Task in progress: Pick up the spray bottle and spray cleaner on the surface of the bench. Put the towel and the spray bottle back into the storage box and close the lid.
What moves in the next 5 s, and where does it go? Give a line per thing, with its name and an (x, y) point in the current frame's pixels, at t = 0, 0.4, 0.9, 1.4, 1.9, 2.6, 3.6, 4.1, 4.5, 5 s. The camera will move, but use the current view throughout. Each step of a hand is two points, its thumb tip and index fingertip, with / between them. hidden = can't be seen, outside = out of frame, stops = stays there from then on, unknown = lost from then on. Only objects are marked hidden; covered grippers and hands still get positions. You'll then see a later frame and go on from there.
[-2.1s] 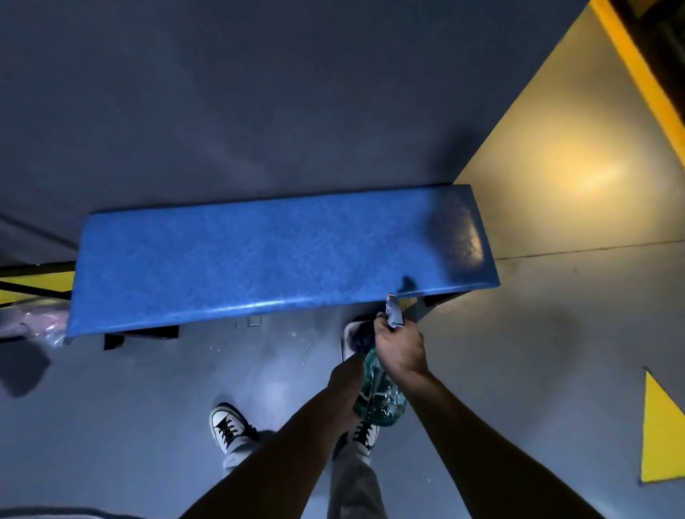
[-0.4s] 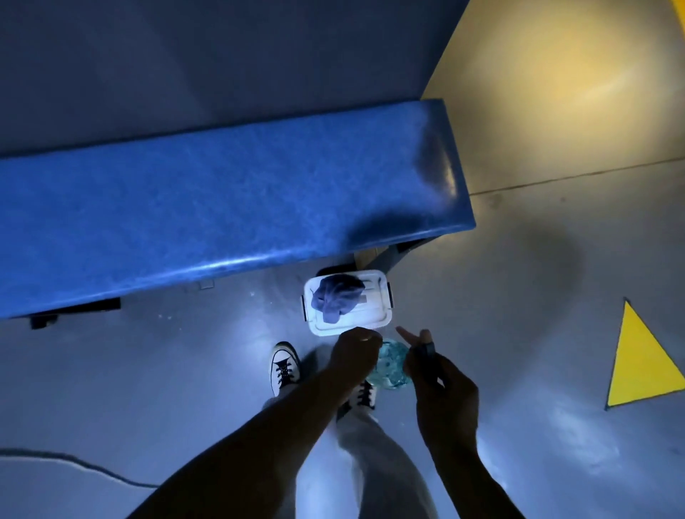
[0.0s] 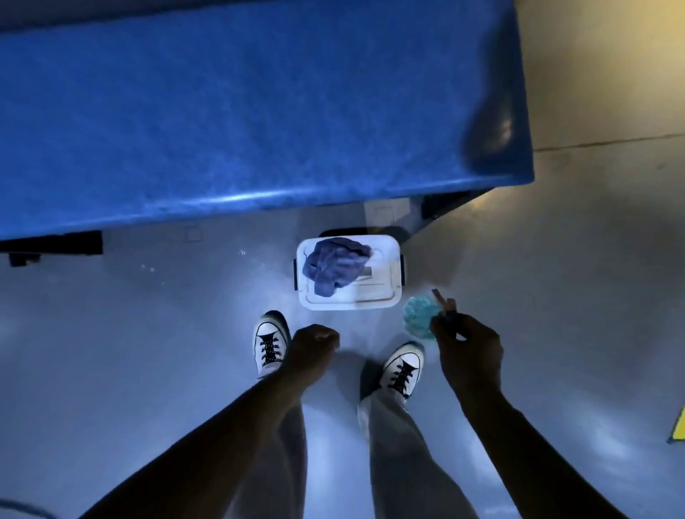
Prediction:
green spray bottle: (426, 317) (418, 292) (414, 290) (412, 290) (412, 290) (412, 290) (412, 290) (412, 290) (412, 290) (407, 311)
blue towel: (335, 264) (335, 264) (345, 261) (344, 335) (339, 335) (339, 335) (339, 335) (339, 335) (348, 330) (345, 332)
white storage box lid: (350, 274) (350, 274) (350, 274) (350, 274) (348, 272) (349, 275) (413, 351) (421, 341) stops
left hand: (340, 341)/(347, 346) (333, 283)/(332, 284) (342, 273)/(336, 259) (337, 346)/(333, 332) (323, 306)/(317, 301) (304, 282)/(300, 283) (373, 359)/(370, 356) (386, 356)/(384, 349) (351, 337)/(343, 319) (342, 336)/(341, 320)
right hand: (437, 317)/(439, 313) (428, 295)/(427, 295) (416, 291)/(421, 292) (393, 296)/(394, 291) (392, 292)/(390, 284) (387, 288)/(389, 285) (455, 364)/(452, 362) (445, 357)/(457, 343) (411, 318)/(430, 300) (405, 306)/(426, 291)

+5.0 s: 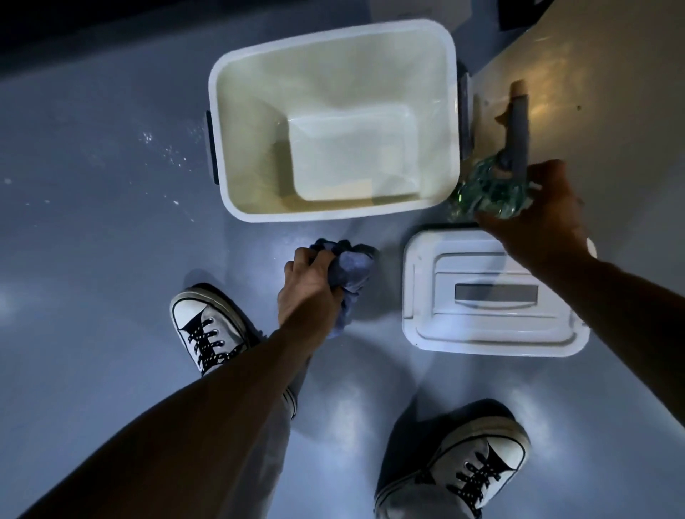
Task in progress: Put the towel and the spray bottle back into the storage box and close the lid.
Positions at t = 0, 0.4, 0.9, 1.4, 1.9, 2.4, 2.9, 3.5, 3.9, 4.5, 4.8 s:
green spray bottle: (496, 184) (549, 141) outside (321, 109) (326, 144) (349, 146) (349, 146) (349, 146) hidden hidden hidden
blue towel: (345, 278) (345, 276) (301, 149) (311, 159) (311, 159) (311, 159) (311, 159) (311, 159) (311, 159) hidden hidden
white storage box lid: (496, 293) (496, 293) (496, 293) (496, 293) (496, 293) (496, 293) (494, 291) (498, 272) (375, 167) (331, 128) (334, 128)
left hand: (335, 284)/(332, 253) (314, 276)/(318, 241) (255, 108)/(253, 118) (268, 152)/(273, 149) (266, 157)/(271, 160) (369, 242)/(375, 245) (412, 283)/(409, 280) (368, 266)/(360, 264) (243, 170)/(238, 172) (216, 136)/(216, 136) (220, 139)/(210, 132)
right hand: (468, 207)/(518, 174) (491, 221)/(573, 156) (380, 150)/(438, 42) (355, 173)/(360, 90) (355, 177)/(347, 110) (541, 232)/(548, 245) (569, 290)/(589, 292) (615, 259)/(660, 259) (493, 142)/(532, 132) (438, 109)/(466, 99) (423, 107)/(463, 97)

